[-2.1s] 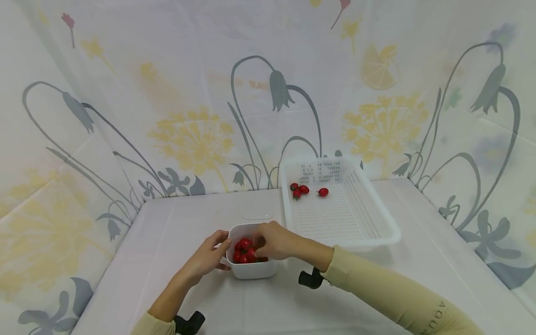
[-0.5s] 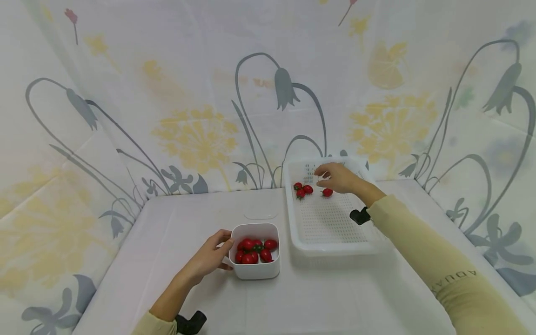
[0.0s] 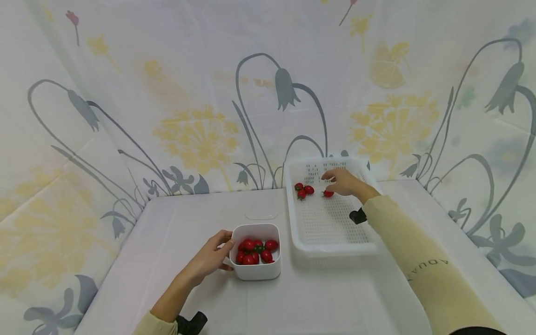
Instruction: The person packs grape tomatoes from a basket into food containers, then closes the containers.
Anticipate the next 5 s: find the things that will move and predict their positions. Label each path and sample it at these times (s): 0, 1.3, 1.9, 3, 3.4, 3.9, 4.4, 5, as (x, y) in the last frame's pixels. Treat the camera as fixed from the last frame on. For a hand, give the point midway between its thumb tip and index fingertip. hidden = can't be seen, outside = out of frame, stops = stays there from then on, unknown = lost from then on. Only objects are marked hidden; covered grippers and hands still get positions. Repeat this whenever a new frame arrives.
red grape tomato: (328, 193) (330, 197) (331, 200) (321, 194) (320, 195) (318, 195) (315, 197) (302, 208)
right hand: (326, 184) (332, 196) (332, 199) (323, 194) (321, 194) (320, 194) (318, 195) (304, 207)

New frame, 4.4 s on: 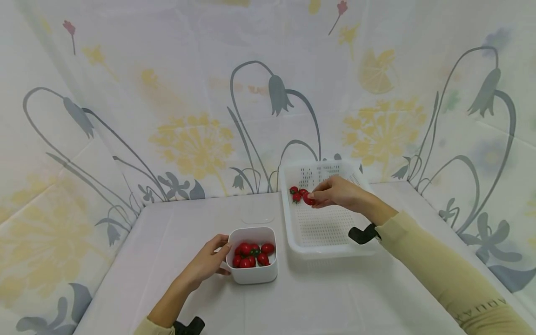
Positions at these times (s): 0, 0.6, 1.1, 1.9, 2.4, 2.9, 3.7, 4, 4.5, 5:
red grape tomato: (310, 199) (297, 210) (284, 226) (268, 237) (257, 244) (252, 249) (250, 253) (251, 255) stops
right hand: (312, 198) (299, 209) (286, 224) (271, 236) (259, 242) (251, 248) (247, 248) (247, 248) (263, 243) (283, 221)

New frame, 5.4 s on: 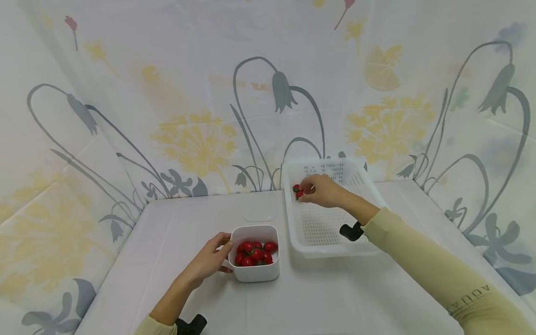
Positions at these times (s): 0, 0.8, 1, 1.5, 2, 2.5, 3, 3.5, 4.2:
red grape tomato: (307, 191) (307, 191) (307, 191) (306, 191) (309, 198) (314, 199) (317, 198) (312, 199) (307, 204)
right hand: (302, 195) (312, 184) (313, 186) (309, 190) (311, 196) (315, 197) (318, 197) (313, 198) (309, 202)

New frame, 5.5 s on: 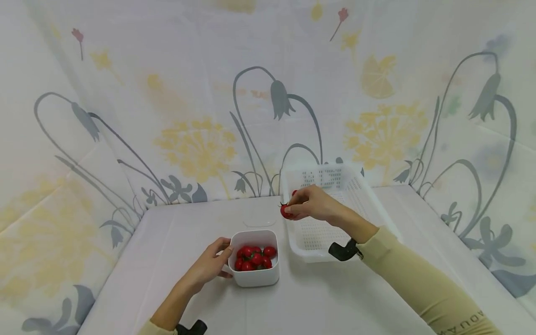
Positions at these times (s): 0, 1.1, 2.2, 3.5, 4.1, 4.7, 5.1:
red grape tomato: (286, 211) (263, 235) (249, 251) (252, 256) stops
right hand: (289, 210) (266, 234) (250, 250) (267, 237) (292, 225) (309, 206) (312, 197)

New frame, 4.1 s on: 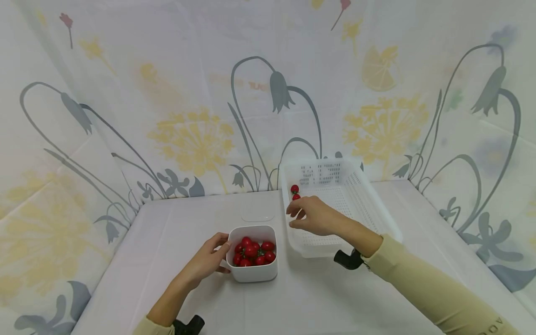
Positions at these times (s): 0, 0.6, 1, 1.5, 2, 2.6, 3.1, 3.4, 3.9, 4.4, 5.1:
red grape tomato: (296, 197) (296, 197) (296, 197) (296, 197) (296, 197) (296, 199) (296, 201) (296, 203) (296, 207) (297, 210) (297, 213)
right hand: (291, 220) (308, 201) (311, 192) (309, 193) (306, 197) (300, 196) (298, 200) (297, 201) (299, 207) (299, 210) (298, 213)

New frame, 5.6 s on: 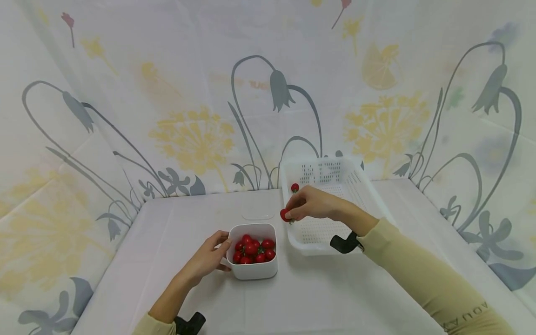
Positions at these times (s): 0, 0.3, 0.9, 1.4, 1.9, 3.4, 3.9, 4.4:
red grape tomato: (286, 215) (277, 220) (261, 230) (255, 238) (256, 238) stops
right hand: (288, 215) (279, 220) (263, 231) (251, 240) (254, 241) (276, 226) (300, 212) (314, 190)

